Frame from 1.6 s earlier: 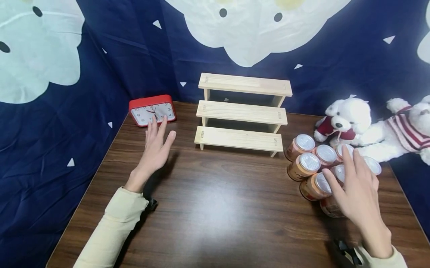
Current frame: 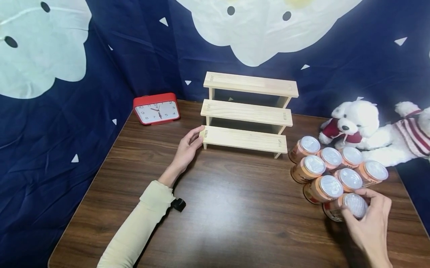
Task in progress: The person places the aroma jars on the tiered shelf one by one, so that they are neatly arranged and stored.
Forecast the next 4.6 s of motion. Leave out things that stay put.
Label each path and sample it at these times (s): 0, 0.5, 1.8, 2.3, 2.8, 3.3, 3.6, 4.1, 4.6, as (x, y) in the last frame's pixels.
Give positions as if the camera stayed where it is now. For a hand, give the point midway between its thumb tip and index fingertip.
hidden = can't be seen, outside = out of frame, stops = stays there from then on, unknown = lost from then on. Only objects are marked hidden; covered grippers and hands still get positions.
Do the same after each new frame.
orange aroma jar with silver lid: (345, 206) (346, 207) (376, 196) (350, 175) (305, 160) (270, 147) (260, 133) (248, 110) (241, 90)
right hand: (348, 200) (346, 201) (382, 182) (355, 160) (307, 146) (267, 135) (253, 120) (239, 97) (231, 74)

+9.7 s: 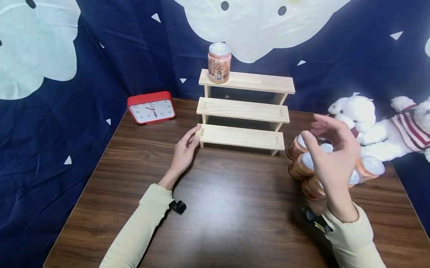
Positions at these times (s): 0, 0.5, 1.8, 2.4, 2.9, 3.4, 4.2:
right hand: (307, 123) (313, 145) (321, 175) (319, 179) (316, 185) stops

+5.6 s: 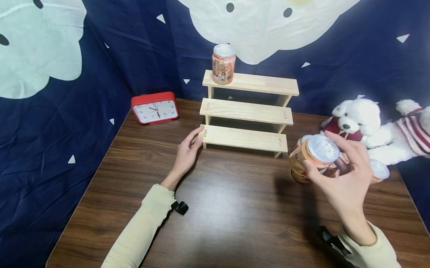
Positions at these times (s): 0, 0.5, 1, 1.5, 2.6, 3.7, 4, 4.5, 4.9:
orange aroma jar with silver lid: (314, 156) (302, 141) (295, 123) (284, 107) (266, 84) (255, 73) (254, 72) (253, 69) (252, 67)
right hand: (312, 150) (299, 133) (291, 112) (277, 94) (259, 71) (249, 60) (248, 59) (246, 56) (246, 54)

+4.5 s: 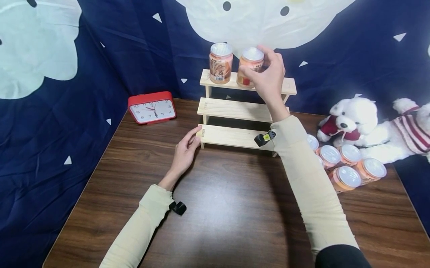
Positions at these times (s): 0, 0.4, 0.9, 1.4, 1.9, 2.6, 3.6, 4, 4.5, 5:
right hand: (244, 55) (243, 53) (244, 53) (252, 56) (264, 70) (275, 111) (302, 158) (310, 165) (316, 166) (314, 168)

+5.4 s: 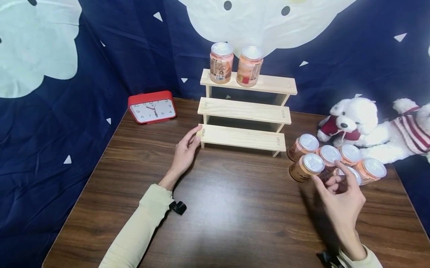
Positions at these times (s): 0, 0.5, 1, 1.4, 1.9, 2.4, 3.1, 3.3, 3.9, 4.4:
orange aroma jar with silver lid: (341, 179) (341, 179) (340, 180) (340, 180) (339, 181) (339, 182) (346, 181) (348, 180) (349, 170) (330, 159)
right hand: (321, 170) (343, 174) (344, 178) (342, 178) (340, 181) (339, 183) (346, 180) (348, 178) (349, 165) (331, 155)

